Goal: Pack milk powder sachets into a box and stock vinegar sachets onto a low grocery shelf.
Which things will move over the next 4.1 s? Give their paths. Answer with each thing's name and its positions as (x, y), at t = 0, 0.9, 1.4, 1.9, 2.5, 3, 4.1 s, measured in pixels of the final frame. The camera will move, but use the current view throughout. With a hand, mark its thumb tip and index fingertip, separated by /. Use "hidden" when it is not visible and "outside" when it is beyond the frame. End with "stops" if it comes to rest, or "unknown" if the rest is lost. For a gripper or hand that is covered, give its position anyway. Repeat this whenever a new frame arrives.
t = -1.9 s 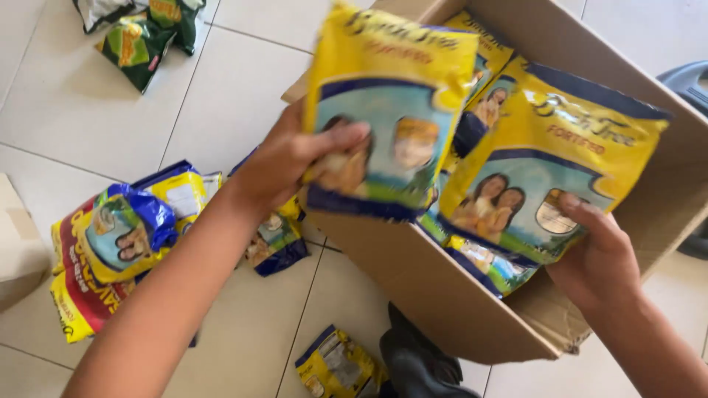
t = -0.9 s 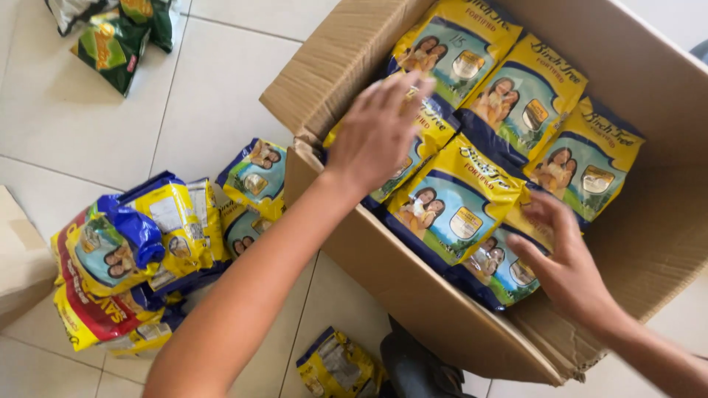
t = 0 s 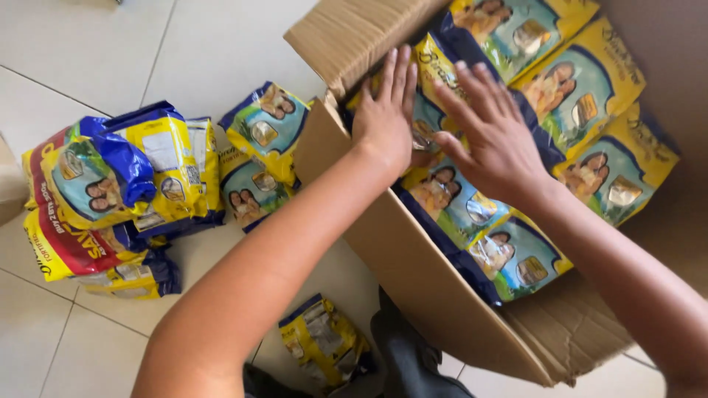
yellow Birch Tree milk sachet: (324, 343) (324, 343) (307, 329) (256, 304) (257, 288) (202, 303) (183, 303)
yellow Birch Tree milk sachet: (252, 193) (252, 193) (252, 193) (252, 193) (237, 187) (268, 256) (289, 302)
left hand: (433, 161)/(414, 60) (197, 274)/(199, 274) (279, 322)/(279, 315) (237, 324)/(221, 302) (271, 298)/(251, 266) (184, 305)/(148, 303) (171, 335)/(179, 301)

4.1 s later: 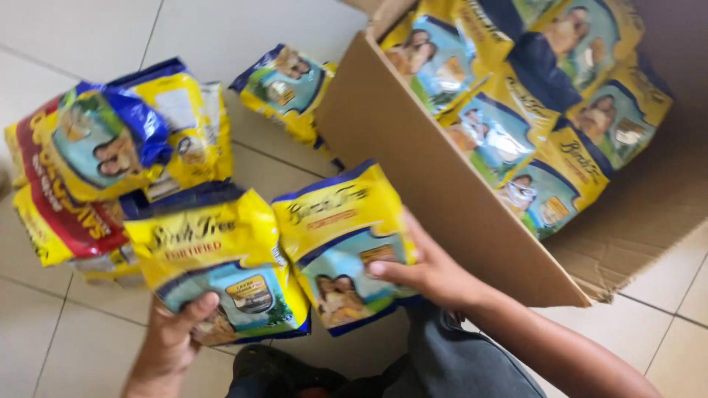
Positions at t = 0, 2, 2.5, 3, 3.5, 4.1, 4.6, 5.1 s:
yellow Birch Tree milk sachet: (221, 269) (514, 149) stops
yellow Birch Tree milk sachet: (345, 249) (565, 214) stops
yellow Birch Tree milk sachet: (177, 127) (177, 127) (184, 131) (198, 171) (258, 240) (264, 272) (256, 265) (242, 267)
yellow Birch Tree milk sachet: hidden hidden hidden hidden (280, 197) (284, 201) (298, 190) (286, 228)
left hand: (217, 298)/(218, 265) (251, 243)/(246, 240) (190, 214)/(181, 202) (216, 230)/(163, 211) (236, 257)/(227, 242) (281, 306)/(280, 296) (273, 275)/(235, 260) (254, 266)/(218, 255)
right hand: (373, 267)/(369, 208) (423, 174)/(408, 111) (209, 201)/(137, 191) (223, 209)/(179, 201) (278, 183)/(277, 182) (293, 217)/(304, 195) (316, 193)/(321, 181) (302, 224)/(312, 188)

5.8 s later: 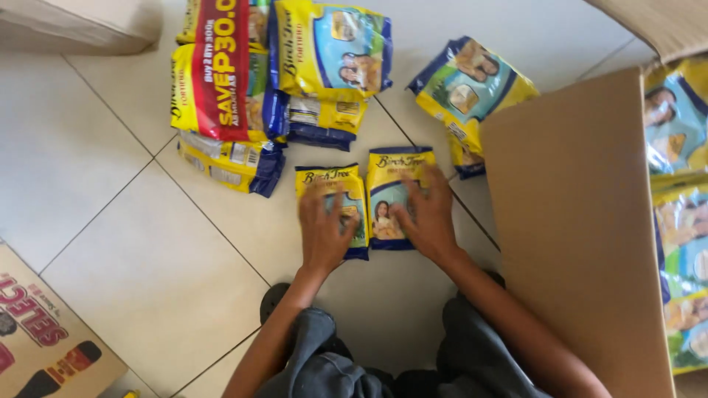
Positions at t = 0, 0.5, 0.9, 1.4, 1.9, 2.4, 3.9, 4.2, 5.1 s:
yellow Birch Tree milk sachet: (333, 210) (336, 230) (488, 248) outside outside outside outside stops
yellow Birch Tree milk sachet: (399, 197) (399, 214) (525, 281) outside outside outside hidden hidden hidden
yellow Birch Tree milk sachet: (332, 50) (332, 50) (332, 50) (332, 50) (332, 50) (332, 50) (332, 50) (344, 68) (407, 136)
left hand: (351, 212)/(334, 183) (308, 226)/(303, 214) unknown
right hand: (394, 211)/(398, 181) (407, 230)/(424, 202) (538, 322)/(532, 249) outside outside outside outside (640, 239)/(649, 203) (396, 160)/(404, 140)

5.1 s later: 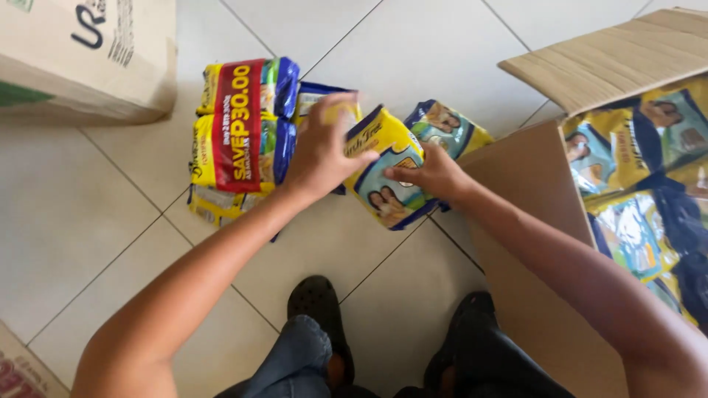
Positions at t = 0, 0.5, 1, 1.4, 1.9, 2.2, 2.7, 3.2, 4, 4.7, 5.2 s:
yellow Birch Tree milk sachet: (389, 168) (375, 163) (577, 119) outside (681, 124) stops
yellow Birch Tree milk sachet: (323, 108) (323, 108) (323, 108) (323, 108) (323, 108) (323, 108) (322, 134) (318, 96) (303, 138) (335, 151) (319, 149)
yellow Birch Tree milk sachet: (446, 127) (446, 127) (446, 127) (446, 127) (446, 127) (446, 127) (428, 133) (402, 142) (382, 151) (396, 153) (386, 147)
left hand: (378, 166)/(366, 113) (366, 119)/(360, 127) (551, 148)/(528, 142) (688, 138)/(660, 112) (606, 125)/(605, 118) (389, 98)/(387, 102) (310, 173)/(334, 149) (299, 123)/(311, 108) (297, 122)/(279, 100) (334, 182)/(312, 146) (315, 168)/(306, 153)
right hand: (384, 184)/(388, 170) (387, 208)/(412, 166) (651, 113)/(636, 91) outside unknown

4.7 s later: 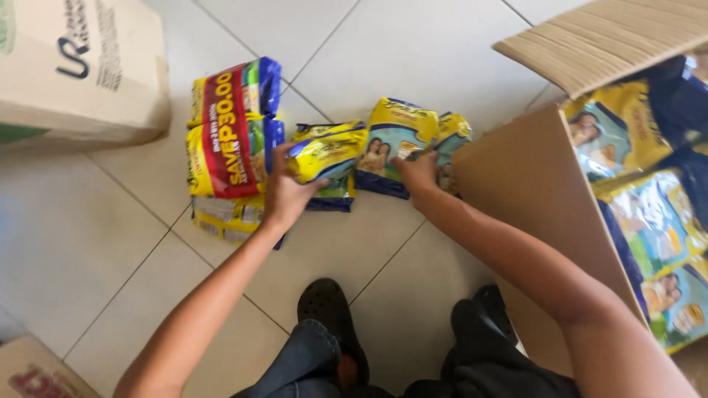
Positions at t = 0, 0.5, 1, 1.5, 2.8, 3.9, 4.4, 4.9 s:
yellow Birch Tree milk sachet: (326, 153) (304, 150) (368, 116) (483, 56) outside hidden outside outside
yellow Birch Tree milk sachet: (395, 146) (379, 141) (647, 158) outside outside hidden hidden outside
yellow Birch Tree milk sachet: (330, 190) (330, 190) (330, 190) (330, 190) (330, 190) (330, 190) (327, 173) (324, 163)
yellow Birch Tree milk sachet: (451, 144) (451, 144) (451, 144) (451, 144) (451, 144) (451, 144) (451, 144) (436, 159)
left hand: (329, 183)/(303, 149) (310, 171)/(300, 157) unknown
right hand: (393, 163)/(433, 149) (381, 147)/(412, 126) outside outside outside unknown

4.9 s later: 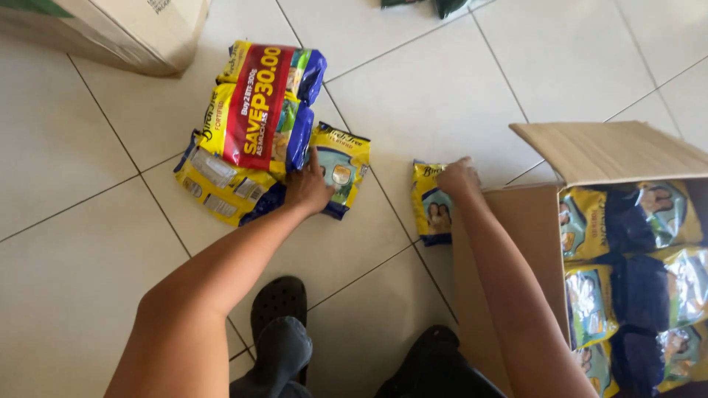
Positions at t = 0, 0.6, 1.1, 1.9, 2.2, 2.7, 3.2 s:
yellow Birch Tree milk sachet: (335, 169) (343, 182) (325, 175) (484, 146) (573, 231) (554, 235) (551, 233)
yellow Birch Tree milk sachet: (436, 202) (419, 206) (429, 171) outside (631, 349) (626, 370) (634, 393)
left hand: (336, 190)/(309, 147) (339, 180)/(336, 175) (334, 171)/(333, 179) (571, 171)/(569, 125) (660, 236)/(654, 208) (631, 241)/(649, 218) (620, 287)/(653, 258)
right hand: (442, 175)/(472, 156) (418, 193)/(437, 192) (434, 181)/(434, 173) outside (655, 371)/(629, 355) (644, 392)/(614, 372) outside

